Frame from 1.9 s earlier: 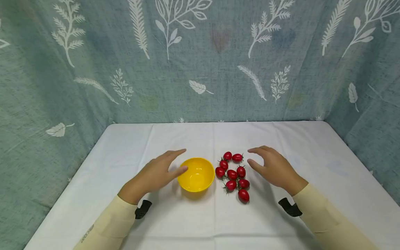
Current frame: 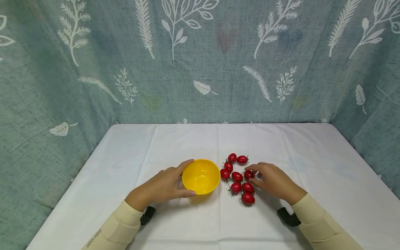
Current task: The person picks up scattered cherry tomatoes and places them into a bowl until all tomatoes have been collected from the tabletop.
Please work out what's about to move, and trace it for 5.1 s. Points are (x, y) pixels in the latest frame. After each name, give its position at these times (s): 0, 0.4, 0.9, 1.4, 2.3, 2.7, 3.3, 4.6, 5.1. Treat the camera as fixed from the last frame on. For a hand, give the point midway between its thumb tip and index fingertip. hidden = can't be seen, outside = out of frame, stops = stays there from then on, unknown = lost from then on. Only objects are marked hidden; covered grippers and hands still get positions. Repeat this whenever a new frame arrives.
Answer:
red cherry tomato: (249, 175) (249, 175) (249, 173) (245, 173) (233, 178) (228, 177) (220, 175) (204, 176) (203, 178)
right hand: (239, 177) (240, 177) (240, 174) (236, 175) (224, 180) (219, 179) (212, 178) (196, 177) (196, 179)

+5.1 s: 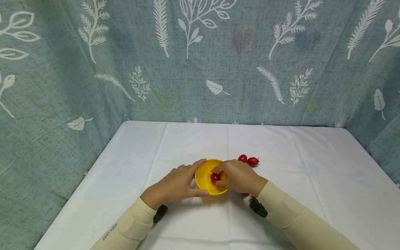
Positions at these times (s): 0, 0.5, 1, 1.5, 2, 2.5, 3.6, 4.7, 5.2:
red cherry tomato: (253, 162) (253, 162) (253, 162) (253, 162) (253, 161) (255, 163) (254, 163) (233, 167) (222, 172)
right hand: (207, 178) (216, 174) (231, 167) (242, 162) (245, 164) (247, 165) (246, 165) (225, 169) (215, 173)

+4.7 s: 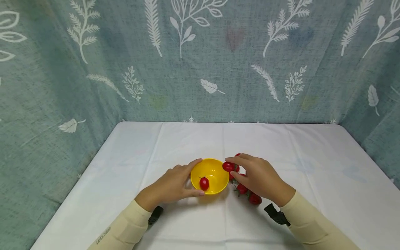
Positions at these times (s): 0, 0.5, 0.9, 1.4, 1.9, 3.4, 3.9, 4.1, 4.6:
red cherry tomato: (228, 167) (217, 171) (213, 173) (210, 175) (209, 178) (213, 173) stops
red cherry tomato: (255, 188) (255, 188) (255, 188) (255, 188) (255, 188) (255, 188) (257, 181) stops
red cherry tomato: (255, 199) (255, 199) (255, 199) hidden hidden (253, 196) (255, 190) stops
right hand: (220, 169) (210, 173) (206, 175) (206, 177) (205, 178) (219, 156) (228, 156) (229, 158) (230, 160)

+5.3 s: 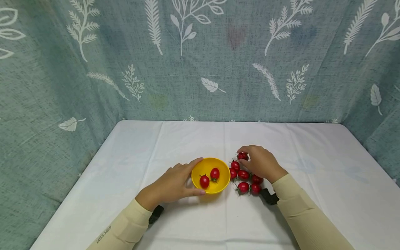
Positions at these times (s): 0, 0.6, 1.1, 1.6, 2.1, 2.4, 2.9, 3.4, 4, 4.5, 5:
red cherry tomato: (242, 156) (238, 154) (230, 158) (221, 171) (218, 177) (216, 178) stops
right hand: (231, 158) (226, 155) (217, 159) (210, 172) (207, 180) (207, 180) (206, 180) (213, 161) (225, 159) (226, 163) (226, 164)

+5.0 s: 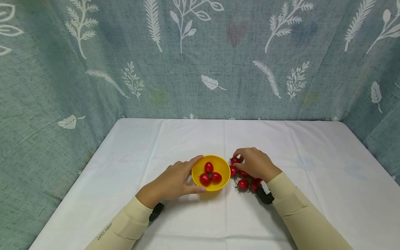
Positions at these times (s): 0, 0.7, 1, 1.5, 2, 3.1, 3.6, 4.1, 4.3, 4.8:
red cherry tomato: (236, 162) (233, 156) (230, 154) (226, 156) (221, 164) (218, 171) stops
right hand: (226, 162) (223, 159) (221, 157) (216, 157) (211, 164) (208, 171) (208, 171) (216, 160) (223, 159) (240, 165)

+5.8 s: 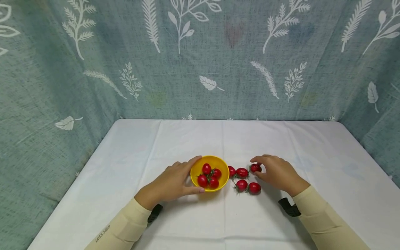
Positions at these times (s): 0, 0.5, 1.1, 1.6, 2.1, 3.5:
red cherry tomato: (256, 168) (255, 168) (255, 166) (252, 161) (241, 166) (210, 171)
right hand: (245, 169) (245, 170) (245, 167) (242, 162) (231, 168) (200, 172)

